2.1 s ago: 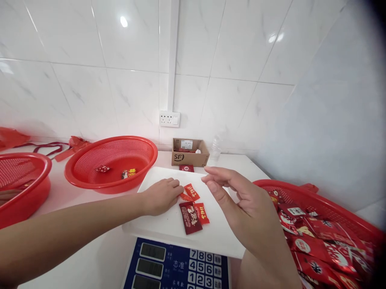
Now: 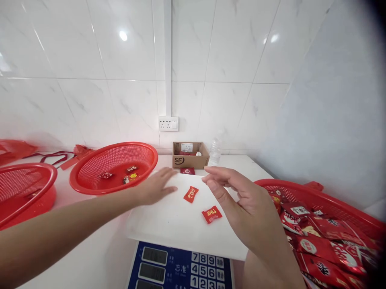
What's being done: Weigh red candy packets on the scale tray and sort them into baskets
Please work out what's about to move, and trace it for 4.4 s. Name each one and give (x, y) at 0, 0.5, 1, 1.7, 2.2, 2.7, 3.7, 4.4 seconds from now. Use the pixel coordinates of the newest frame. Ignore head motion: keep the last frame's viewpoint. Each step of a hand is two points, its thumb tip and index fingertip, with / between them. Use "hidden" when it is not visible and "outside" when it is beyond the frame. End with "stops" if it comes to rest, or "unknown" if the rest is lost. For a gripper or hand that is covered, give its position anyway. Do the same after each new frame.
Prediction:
small orange-red candy packet: (212, 214) (195, 186) (185, 169) (134, 158) (135, 169) (136, 178) stops
right hand: (211, 181)/(203, 170) (212, 178)/(203, 170) (219, 181)/(210, 170) (213, 182)/(205, 170) (205, 184)/(197, 171) (211, 212)/(204, 198) unknown

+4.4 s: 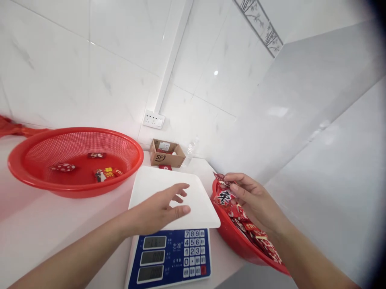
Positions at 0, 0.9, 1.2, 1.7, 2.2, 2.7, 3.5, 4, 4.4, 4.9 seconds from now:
red packet with black character: (224, 197) (180, 181) (181, 188) (174, 194) (169, 198) (166, 196) (167, 195) stops
dark red and white candy packet: hidden (193, 184) (191, 187) (196, 200) (190, 200) (183, 194) stops
bright red snack packet: hidden hidden hidden hidden hidden hidden hidden hidden (227, 205) (235, 202)
left hand: (189, 205)/(190, 188) (183, 184)/(183, 190) (186, 190)/(184, 189) (169, 192)/(174, 182) (166, 196)/(170, 200) (171, 199)/(176, 198) stops
right hand: (230, 183)/(226, 181) (196, 174)/(191, 180) (188, 180)/(189, 187) (189, 186)/(188, 191) (188, 203)/(178, 194) (214, 193)/(209, 185) unknown

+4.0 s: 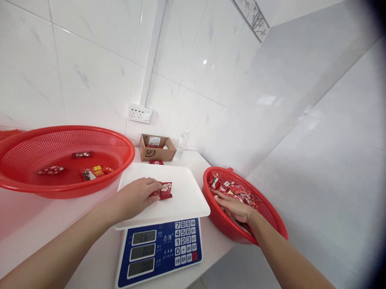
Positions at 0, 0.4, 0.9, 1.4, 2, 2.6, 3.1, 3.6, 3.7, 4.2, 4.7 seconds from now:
red packet with black character: (152, 191) (154, 188) (154, 190) (153, 191) (149, 181) stops
bright red snack packet: hidden (217, 194) (225, 191) (190, 190) (170, 204) (167, 203) stops
small dark red candy with gold lettering: hidden hidden hidden hidden hidden hidden (183, 191) (174, 188) stops
left hand: (157, 194)/(163, 191) (160, 194)/(164, 192) (159, 194)/(164, 190) (157, 195)/(162, 191) (163, 203)/(165, 196) (161, 207)/(167, 195) (161, 206)/(167, 192) (162, 207)/(169, 191) (162, 205)/(169, 190) (165, 205)/(169, 188) (160, 190)/(160, 181)
right hand: (213, 197)/(209, 191) (216, 195)/(213, 189) (229, 181)/(225, 182) (191, 178)/(189, 182) (176, 196)/(174, 188) (176, 178)/(174, 175) (183, 192)/(177, 185) (187, 184)/(181, 178) (198, 185)/(193, 182) (215, 207)/(206, 203) (219, 201)/(219, 203)

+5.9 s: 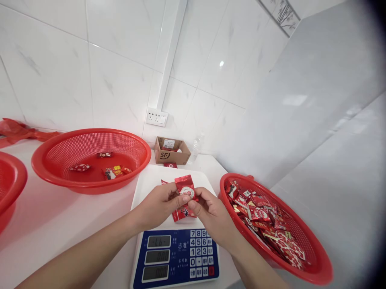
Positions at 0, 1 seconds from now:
red packet with white round logo: (186, 189) (184, 197)
left hand: (193, 194)/(190, 202) (181, 220)/(187, 202)

